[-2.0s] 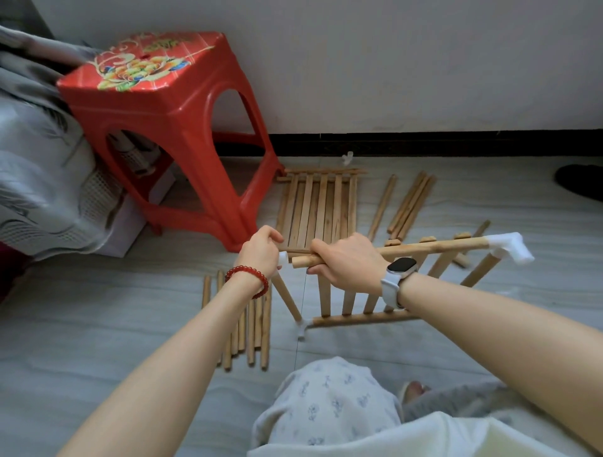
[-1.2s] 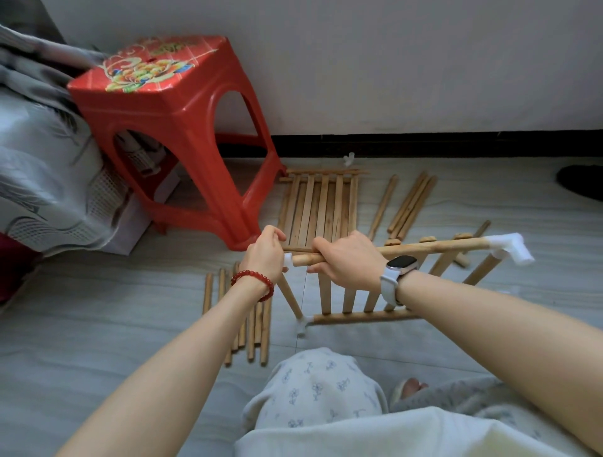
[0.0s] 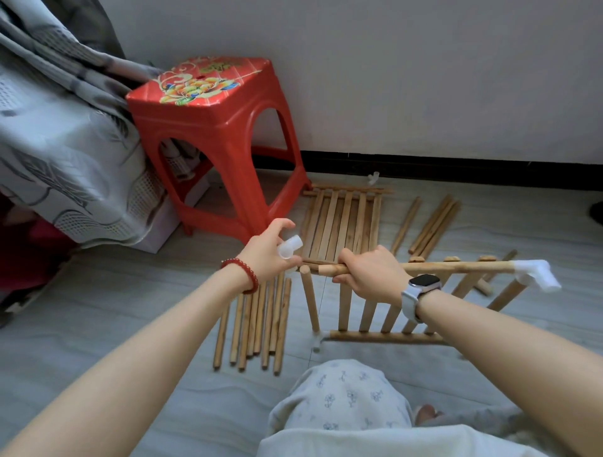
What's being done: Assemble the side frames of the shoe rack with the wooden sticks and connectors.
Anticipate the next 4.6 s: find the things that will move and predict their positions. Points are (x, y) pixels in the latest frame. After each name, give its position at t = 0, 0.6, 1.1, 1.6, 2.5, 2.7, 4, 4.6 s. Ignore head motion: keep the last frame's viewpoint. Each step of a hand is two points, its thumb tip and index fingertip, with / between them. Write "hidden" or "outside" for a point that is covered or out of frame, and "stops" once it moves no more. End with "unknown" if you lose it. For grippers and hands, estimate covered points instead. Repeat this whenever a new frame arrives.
slatted wooden rack frame: (400, 306) (402, 305) (402, 307) (400, 308) (403, 307) (402, 309) (417, 309) (409, 295)
white plastic corner connector: (289, 247) (300, 255) (313, 261) (319, 265) (321, 269) (323, 270) (319, 289) (321, 259)
left hand: (303, 256)/(296, 227) (302, 257)/(305, 240) (302, 264)/(301, 254) (315, 237)/(313, 267) (310, 245)/(312, 266) (311, 246)/(314, 262) (345, 276)/(351, 285) (323, 222)/(346, 248)
right hand: (328, 273)/(340, 265) (328, 272)/(340, 263) (328, 272)/(340, 264) (328, 273)/(340, 265) (334, 272)/(347, 260) (335, 271)/(349, 260) (357, 280)/(364, 270) (357, 259)/(366, 253)

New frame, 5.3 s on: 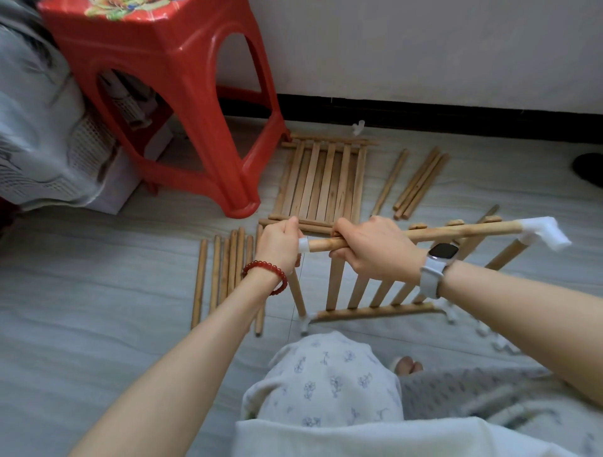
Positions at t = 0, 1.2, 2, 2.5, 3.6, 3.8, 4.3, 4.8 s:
slatted wooden rack frame: (388, 281) (402, 284) (399, 290) (396, 285) (411, 266) stops
white plastic corner connector: (301, 246) hidden (305, 244) (289, 248) (312, 211) (310, 201) (303, 185) (316, 206)
left hand: (290, 215)/(301, 240) (309, 215)/(310, 230) (287, 227)/(288, 242) (313, 240)/(275, 238) (316, 225)/(321, 182) (329, 207)/(300, 167) (308, 174)/(305, 203) (328, 208)/(309, 217)
right hand: (328, 245)/(337, 235) (327, 257)/(338, 242) (325, 256)/(340, 245) (325, 243)/(343, 233) (350, 208)/(361, 200) stops

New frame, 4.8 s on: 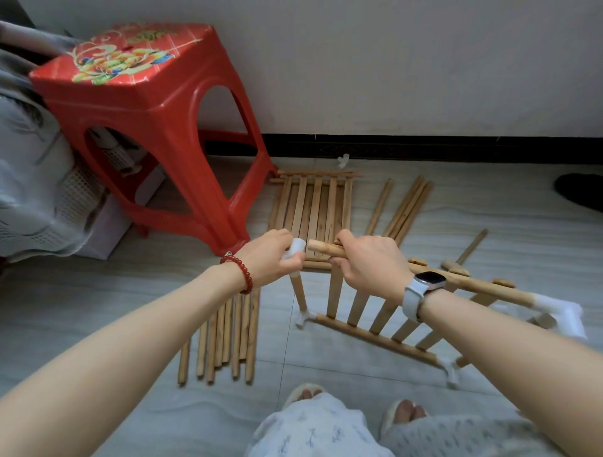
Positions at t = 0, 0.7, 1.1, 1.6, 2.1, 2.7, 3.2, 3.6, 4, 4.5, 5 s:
slatted wooden rack frame: (391, 309) (392, 312) (399, 317) (397, 329) (408, 334) (399, 320) (384, 324) (387, 346) (389, 342) (396, 343) (395, 346)
white plastic corner connector: (295, 248) (296, 240) (310, 253) (307, 271) (304, 284) (282, 260) (285, 250) (284, 278) (289, 285) (292, 282) (296, 283)
left hand: (307, 250)/(288, 260) (298, 239)/(287, 242) (307, 253)/(305, 248) (308, 274)/(309, 261) (315, 292)/(304, 283) (304, 263)/(300, 224) (272, 221)/(288, 215) (276, 254)/(295, 254) (282, 260)/(299, 266) (291, 285)/(302, 275) (299, 288)/(296, 273)
right hand: (328, 252)/(339, 243) (329, 250)/(340, 242) (332, 254)/(345, 246) (330, 276)/(342, 261) (329, 291)/(339, 277) (320, 273)/(329, 260) (318, 273)/(327, 262) (315, 293)/(324, 282) (320, 288)/(329, 277) (324, 283)/(334, 272) (320, 290)/(331, 278)

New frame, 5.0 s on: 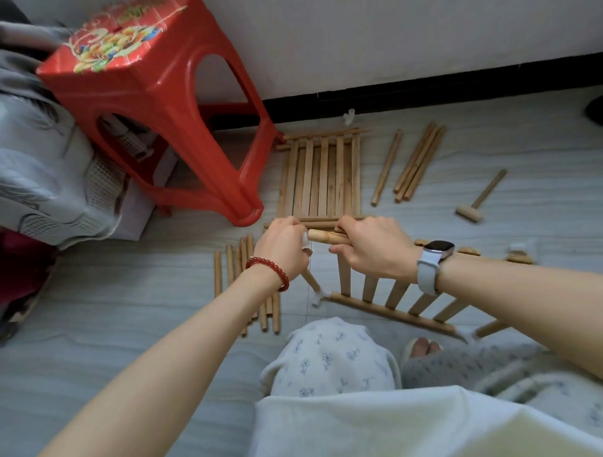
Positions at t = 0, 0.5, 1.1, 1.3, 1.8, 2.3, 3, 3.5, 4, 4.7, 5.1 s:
slatted wooden rack frame: (400, 286) (402, 286) (412, 265) (402, 250) (395, 258) (396, 258) (363, 209) (367, 238) (359, 252) (359, 265) (366, 270)
white plastic corner connector: (305, 239) (307, 234) (320, 206) (319, 193) (324, 191) (326, 196) (452, 119) (474, 145) (503, 173) (500, 194) (523, 200)
left hand: (308, 243)/(305, 230) (306, 229)/(312, 223) (320, 209)/(326, 208) (325, 192)/(315, 183) (334, 181)/(328, 185) (326, 217)/(331, 223) (383, 139)/(383, 138) (295, 175)/(298, 195) (288, 205)/(301, 216) (277, 226)/(291, 232) (292, 245)/(297, 247)
right hand: (325, 242)/(337, 230) (326, 238)/(338, 228) (358, 203)/(358, 199) (357, 190)/(352, 184) (353, 195)/(350, 188) (356, 194)/(352, 190) (437, 156)/(432, 153) (429, 223)/(435, 241) (316, 197)/(330, 211) (314, 218)/(334, 237) (304, 242)/(326, 251)

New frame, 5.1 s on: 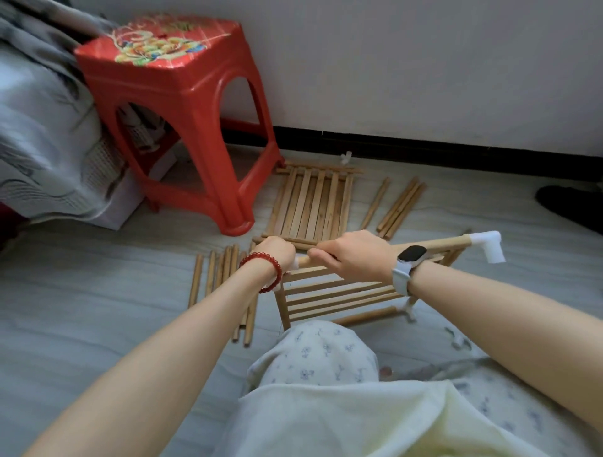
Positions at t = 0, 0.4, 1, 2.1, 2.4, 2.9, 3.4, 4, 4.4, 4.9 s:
slatted wooden rack frame: (353, 286) (349, 280) (361, 279) (392, 254) (384, 280) (385, 287) (391, 280) (392, 290) stops
white plastic corner connector: (488, 244) (474, 231) (472, 233) (327, 201) (308, 237) (303, 251) (296, 253) (305, 273) (309, 271) (303, 265)
left hand: (290, 254)/(292, 258) (283, 257)/(283, 253) (362, 226)/(350, 246) (337, 188)/(340, 194) (308, 228)/(309, 234) (307, 253)/(305, 248) (309, 262)/(317, 253) (308, 271)/(316, 274) (304, 262)/(306, 267) (325, 259)/(321, 266)
right hand: (306, 251)/(321, 263) (300, 246)/(321, 261) (482, 214)/(460, 210) (357, 202)/(350, 188) (328, 233)/(327, 225) (324, 245)/(328, 245) (324, 273)/(321, 269) (325, 272)/(329, 265) (326, 274)/(330, 266) (329, 271)/(333, 262)

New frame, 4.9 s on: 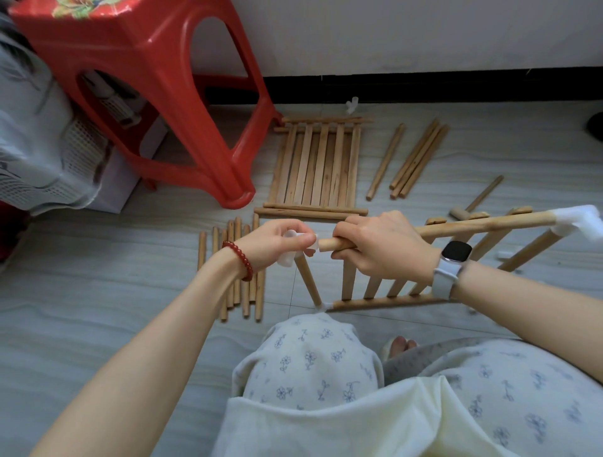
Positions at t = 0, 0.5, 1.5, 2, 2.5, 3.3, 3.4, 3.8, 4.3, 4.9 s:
slatted wooden rack frame: (410, 268) (415, 274) (427, 271) (420, 270) (359, 219) (376, 206) (395, 203) (455, 196) (561, 113) outside
white plastic corner connector: (297, 247) (308, 248) (300, 263) (308, 251) (379, 70) (455, 112) (464, 96) (462, 53) outside hidden
left hand: (322, 238)/(318, 245) (319, 248)/(321, 252) (325, 262)/(329, 273) (335, 245)/(340, 253) (330, 110)/(343, 84) (439, 108)/(440, 105) (462, 90)/(471, 71) (472, 57)/(483, 32) outside unknown
right hand: (329, 249)/(334, 238) (330, 254)/(338, 243) (348, 254)/(362, 250) (352, 245)/(356, 237) (399, 140)/(401, 125) (447, 145)/(458, 121) (453, 131)/(463, 105) (473, 83)/(474, 44) outside unknown

